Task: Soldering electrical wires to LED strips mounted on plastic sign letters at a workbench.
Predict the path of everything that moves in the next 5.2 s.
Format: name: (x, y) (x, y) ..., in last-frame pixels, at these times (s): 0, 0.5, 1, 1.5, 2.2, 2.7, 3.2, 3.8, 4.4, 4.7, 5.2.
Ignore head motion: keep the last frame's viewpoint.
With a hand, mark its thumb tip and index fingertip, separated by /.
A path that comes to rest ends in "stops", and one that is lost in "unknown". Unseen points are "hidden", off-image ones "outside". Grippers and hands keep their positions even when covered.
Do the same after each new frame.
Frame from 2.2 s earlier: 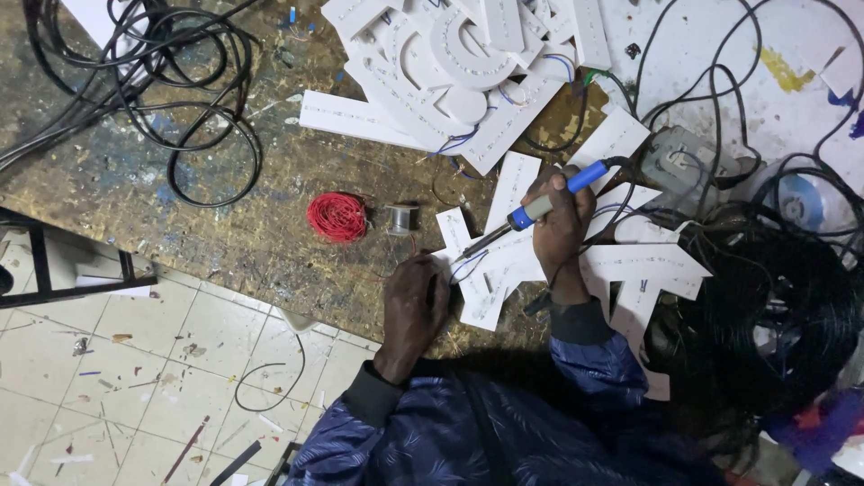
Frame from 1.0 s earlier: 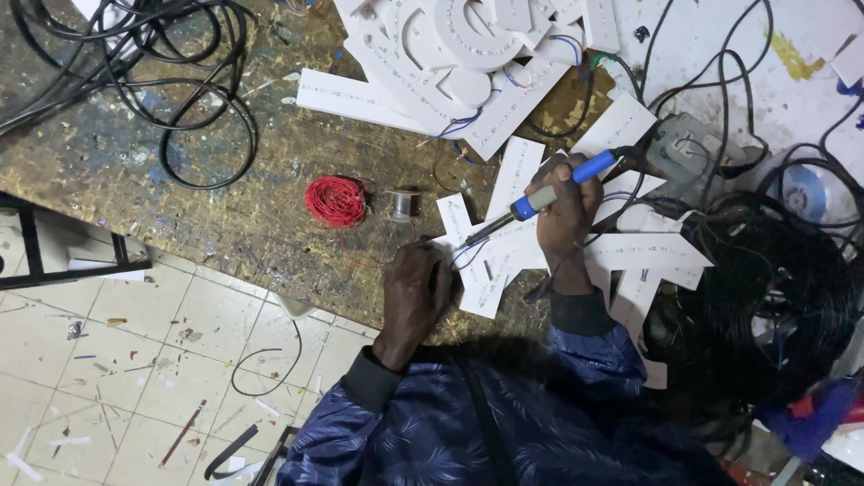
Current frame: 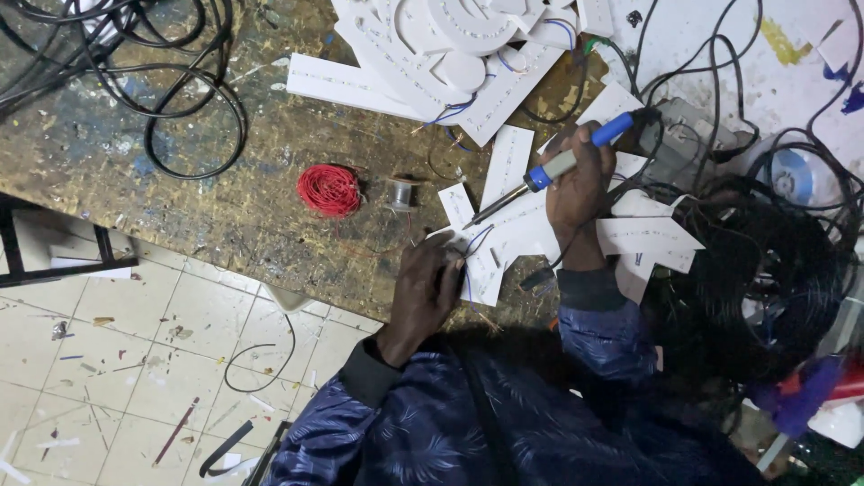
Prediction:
blue and grey soldering iron: (551, 169) (561, 159) (565, 173) (593, 172) (603, 188) (553, 176) (531, 178) stops
white plastic letter t with LED strip: (497, 232) (500, 229) (499, 224) (503, 222) (490, 229) (483, 230) stops
left hand: (462, 261)/(460, 258) (469, 268)/(474, 266) (464, 268)/(468, 264) (460, 259)/(462, 257) (428, 230)/(428, 230) (430, 238)/(429, 236) (430, 230)/(428, 232) (434, 230)/(431, 233) stops
right hand: (582, 132)/(574, 143) (602, 123)/(578, 138) (614, 151)/(586, 158) (648, 156)/(619, 154) (660, 179)/(635, 176) (605, 159)/(574, 159) (566, 148)/(547, 161) (557, 155)/(539, 164) stops

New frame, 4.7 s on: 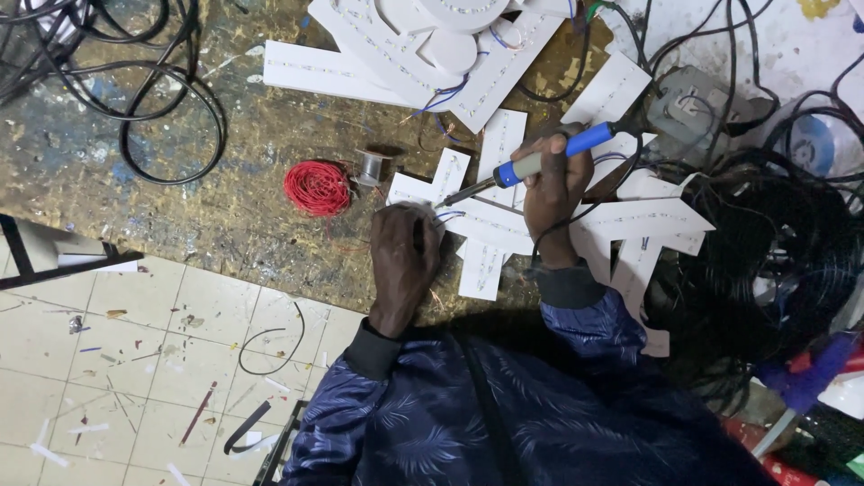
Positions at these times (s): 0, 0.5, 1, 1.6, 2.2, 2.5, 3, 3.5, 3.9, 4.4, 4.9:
blue and grey soldering iron: (521, 169) (526, 167) (525, 167) (527, 168) (526, 168) (541, 164) (631, 138) (587, 143) (516, 154) (432, 179) (401, 172)
white plastic letter t with LED strip: (478, 217) (478, 216) (477, 215) (479, 215) (479, 215) (476, 217) (457, 239) stops
coil of red wire: (317, 188) (317, 188) (317, 188) (317, 188) (317, 188) (317, 188) (314, 186) (306, 189) (302, 221) stops
short piece of red wire: hidden hidden hidden hidden hidden hidden hidden (340, 212) (339, 246) (346, 232) (365, 232)
left hand: (429, 220)/(426, 222) (431, 219)/(427, 222) (434, 218)/(431, 217) (432, 218)/(430, 215) (436, 216)/(431, 215) (430, 217)/(429, 215) (352, 218)/(354, 217) (333, 217)/(320, 210) (290, 226)/(292, 219) (334, 240)/(336, 238) (345, 239)/(345, 240)
right hand: (559, 133)/(538, 149) (560, 135)/(543, 150) (559, 136)/(539, 153) (562, 137)/(545, 148) (561, 137)/(542, 152) (587, 133)/(570, 139) (688, 121)/(685, 126) (641, 138)/(628, 143) (562, 155)/(551, 153) (423, 216)/(400, 219) (380, 218)/(378, 213)

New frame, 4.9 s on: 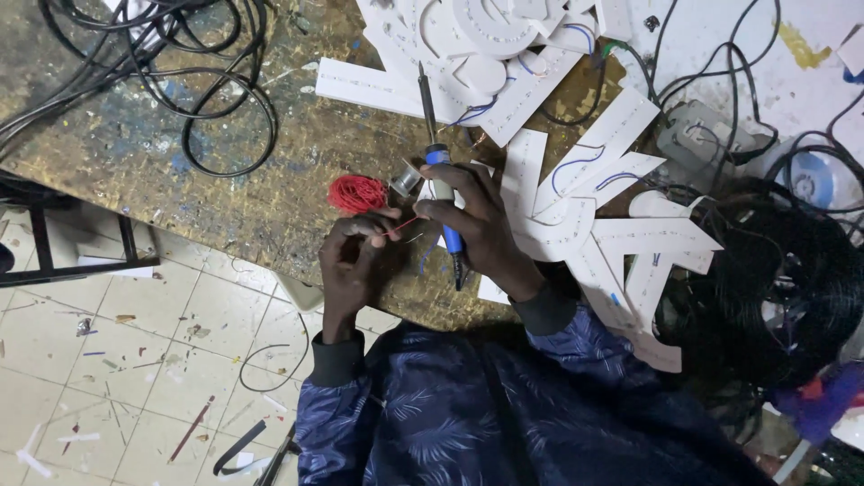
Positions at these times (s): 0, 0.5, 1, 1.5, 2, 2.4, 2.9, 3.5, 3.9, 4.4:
blue and grey soldering iron: (440, 173) (489, 166) (483, 173) (504, 168) (498, 169) (495, 174) (498, 171) (494, 180) (520, 174) (595, 191)
short piece of red wire: (402, 225) (427, 212) (457, 211) (460, 200) (464, 203) (462, 215) (467, 214) (467, 217) (451, 212) hidden
left hand: (384, 230)/(383, 233) (412, 232)/(395, 212) (456, 212)/(456, 212) (444, 198)/(444, 200) (452, 210)/(453, 194) (459, 219)/(467, 213) (457, 211)/(464, 216) (457, 219)/(464, 221) (446, 210)/(451, 210) (454, 212)/(458, 205)
right hand: (418, 213)/(416, 209) (463, 194)/(459, 193) (464, 202)/(455, 197) (484, 201)/(482, 189) (486, 202)/(477, 200) (486, 205)/(476, 208) (481, 207)/(476, 201) (484, 212)/(474, 208) (513, 208)/(509, 207) (632, 191)/(623, 193)

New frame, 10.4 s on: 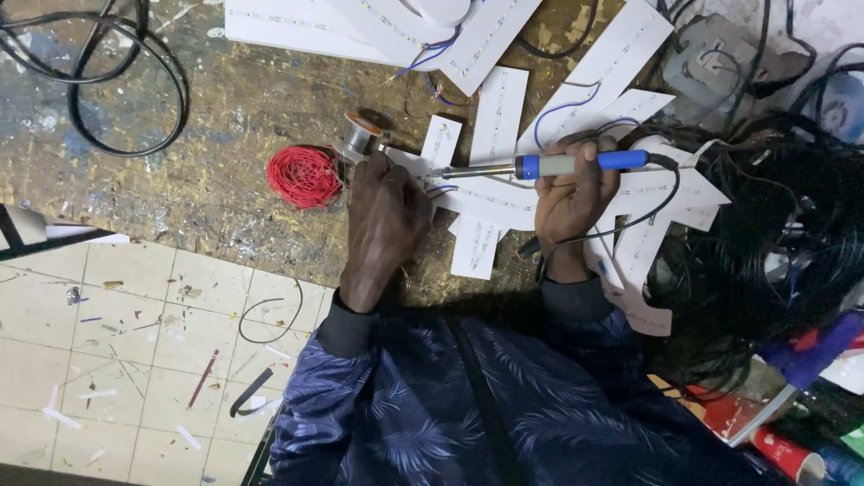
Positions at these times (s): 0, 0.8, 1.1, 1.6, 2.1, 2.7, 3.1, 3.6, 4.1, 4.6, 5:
blue and grey soldering iron: (543, 166) (541, 170) (540, 172) (541, 170) (543, 167) (543, 168) (542, 165) (542, 165) (548, 167) (594, 147) (647, 128)
left hand: (416, 197)/(406, 200) (420, 196)/(410, 199) (419, 196)/(408, 199) (420, 194)/(411, 195) (418, 193)/(407, 197) (420, 193)/(410, 196) (418, 190)/(406, 195) (419, 191)/(408, 196) (409, 202)/(411, 200) (410, 190)/(409, 187) (406, 182)/(403, 182)
right hand: (591, 148)/(578, 153) (587, 152)/(572, 159) (586, 152)/(573, 158) (589, 153)/(579, 155) (593, 150)/(577, 153) (596, 152)/(583, 153) (598, 150)/(582, 153) (596, 149)/(582, 152) (604, 149)/(589, 148) (639, 142)/(621, 139) (663, 157)/(661, 147)

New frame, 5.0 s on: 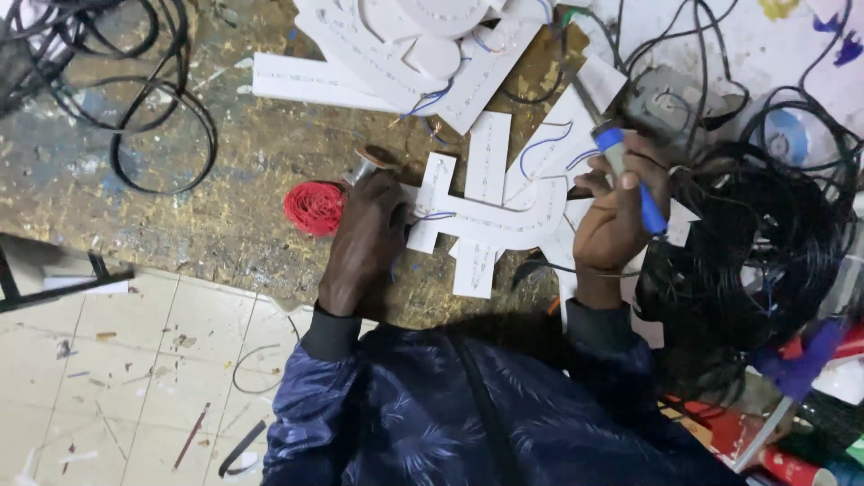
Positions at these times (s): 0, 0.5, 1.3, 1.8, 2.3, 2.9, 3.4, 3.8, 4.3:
blue and grey soldering iron: (616, 151) (519, 176) (486, 189) (474, 187) stops
left hand: (409, 209)/(406, 209) (419, 214)/(413, 211) (421, 220)/(421, 219) (422, 222)/(419, 224) (424, 227)/(426, 229) (425, 237)/(427, 231) (427, 238)/(432, 229) stops
right hand: (631, 174)/(629, 166) (478, 203)/(478, 203) (436, 226)/(435, 216) (435, 224)/(430, 221) (435, 222)/(434, 224) (439, 224)/(444, 229) stops

